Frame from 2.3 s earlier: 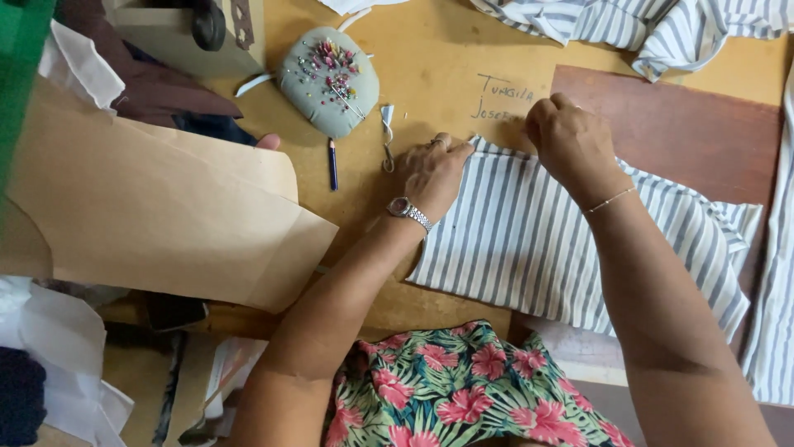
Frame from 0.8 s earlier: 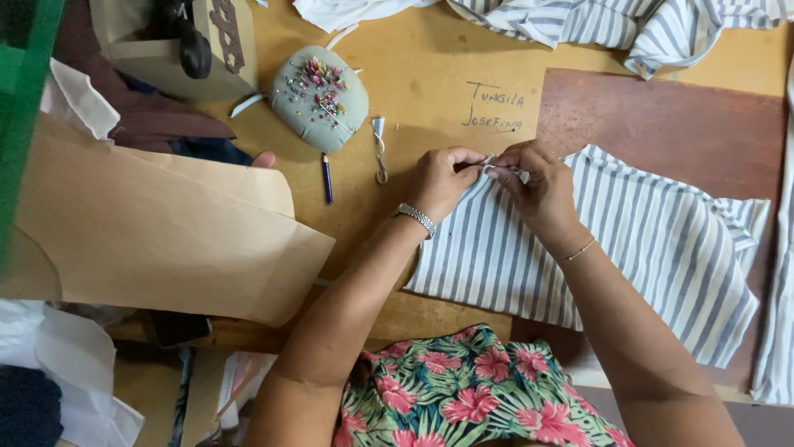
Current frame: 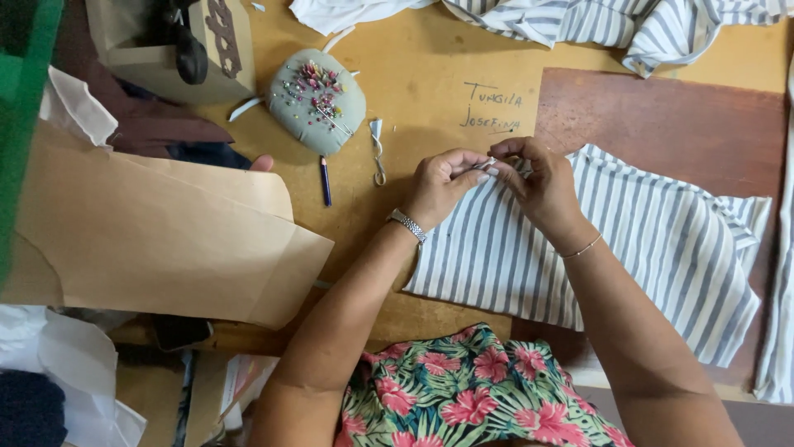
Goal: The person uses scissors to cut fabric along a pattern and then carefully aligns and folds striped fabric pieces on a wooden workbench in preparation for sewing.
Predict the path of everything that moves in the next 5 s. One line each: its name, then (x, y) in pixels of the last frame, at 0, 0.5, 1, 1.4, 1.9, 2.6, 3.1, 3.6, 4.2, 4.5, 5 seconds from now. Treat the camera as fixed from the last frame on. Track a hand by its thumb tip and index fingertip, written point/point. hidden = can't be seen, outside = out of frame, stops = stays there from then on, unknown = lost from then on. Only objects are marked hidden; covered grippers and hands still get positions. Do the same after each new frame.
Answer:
dark-headed sewing pin: (504, 130) (504, 130) (504, 130) (505, 133) (491, 158) (486, 157) hidden hidden hidden hidden hidden
left hand: (486, 173)/(490, 158) (484, 164)/(483, 150) (482, 156)/(482, 150) (482, 154)/(482, 150) (481, 151)/(482, 149) (480, 153)/(475, 149) (488, 154)/(489, 146) (463, 182)/(463, 157) (460, 186)/(467, 184) (464, 196)/(459, 191) (460, 189)/(460, 188)
right hand: (487, 167)/(495, 153) (490, 168)/(492, 152) (521, 146)/(523, 137) (515, 128)/(517, 122) (498, 176)/(498, 169) (497, 169)/(493, 165) (497, 167)/(504, 165) (489, 157)/(494, 155) stops

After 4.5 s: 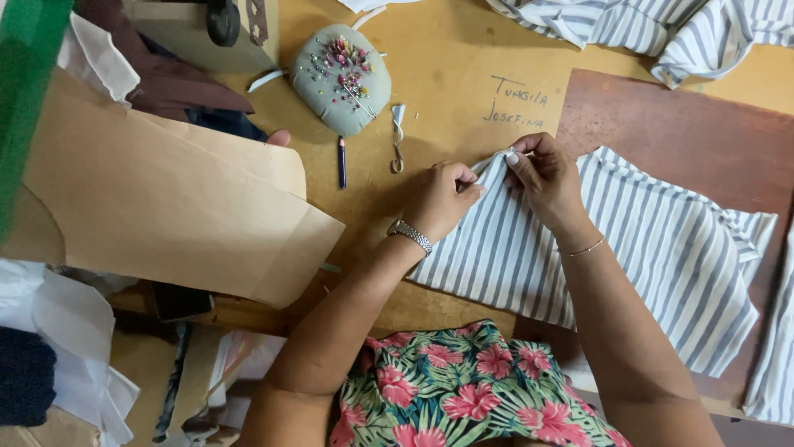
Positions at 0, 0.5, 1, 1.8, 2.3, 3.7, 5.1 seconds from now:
gray-green pincushion: (341, 78) (341, 78) (341, 78) (341, 78) (341, 78) (342, 76) (320, 54)
left hand: (479, 190)/(474, 185) (475, 182)/(475, 181) (466, 176)/(457, 170) (458, 179)/(474, 174) (458, 188)/(466, 179) (457, 184)/(454, 185) (452, 189)/(445, 195)
right hand: (510, 156)/(512, 153) (504, 157)/(510, 156) (495, 174)/(496, 173) (480, 194)/(481, 188) (446, 183)/(447, 173) (378, 94)/(388, 94) (364, 70)/(363, 64)

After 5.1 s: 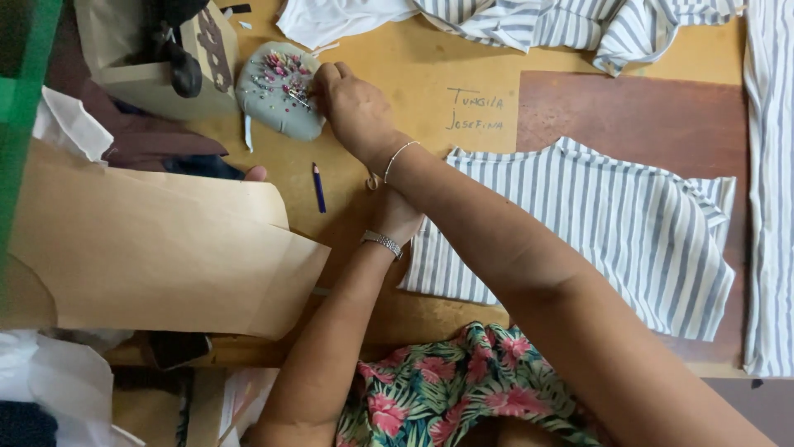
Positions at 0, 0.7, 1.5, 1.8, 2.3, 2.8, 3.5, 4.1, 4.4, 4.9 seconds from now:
blue and white striped fabric piece: (573, 233) (560, 240) (566, 242) (566, 241) (565, 243) (566, 242) (565, 242) (559, 244) (558, 243) (553, 241)
gray-green pincushion: (283, 91) (294, 105) stops
left hand: (427, 198)/(421, 204) (427, 197)/(409, 205) (435, 191)/(429, 177) (438, 190)/(431, 175) (442, 194)/(438, 181) (437, 194)/(436, 175) (439, 210)/(438, 193) (411, 222)/(409, 208) (412, 224)/(408, 210) (414, 225)/(419, 217)
right hand: (326, 99)/(324, 94) (339, 86)/(352, 86) (463, 211)/(459, 206) (461, 211)/(458, 206) (461, 209)/(455, 204) (450, 209)/(457, 200) (458, 213)/(457, 203) (445, 226)/(428, 219) (432, 231)/(426, 224) (438, 234)/(433, 230)

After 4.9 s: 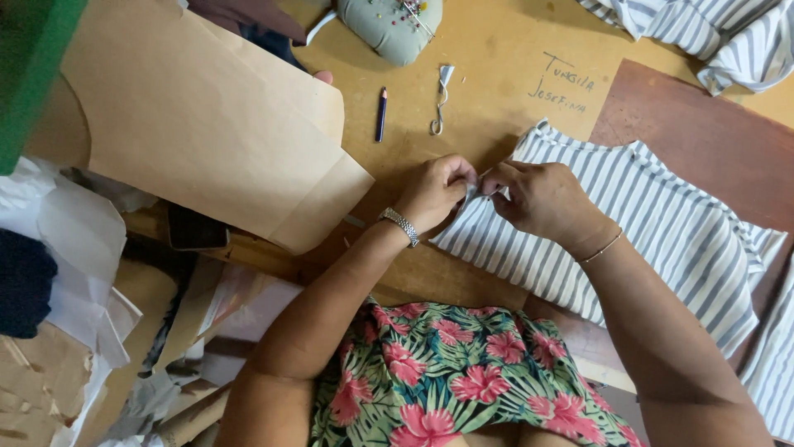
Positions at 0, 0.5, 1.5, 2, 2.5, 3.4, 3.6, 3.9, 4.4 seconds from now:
left hand: (466, 183)/(473, 176) (484, 192)/(484, 182) (482, 184)/(481, 179) (473, 179)/(470, 170) (464, 172)/(469, 174) (465, 183)/(477, 170) (468, 182)/(478, 168) (469, 187)/(479, 170) (472, 190)/(473, 176)
right hand: (496, 196)/(494, 190) (491, 181)/(497, 168) (497, 189)/(492, 180) (492, 189)/(482, 165) (490, 203)/(496, 194) (509, 197)/(514, 198) (511, 190)/(514, 190) (504, 188)/(512, 189) (493, 181)/(504, 185)

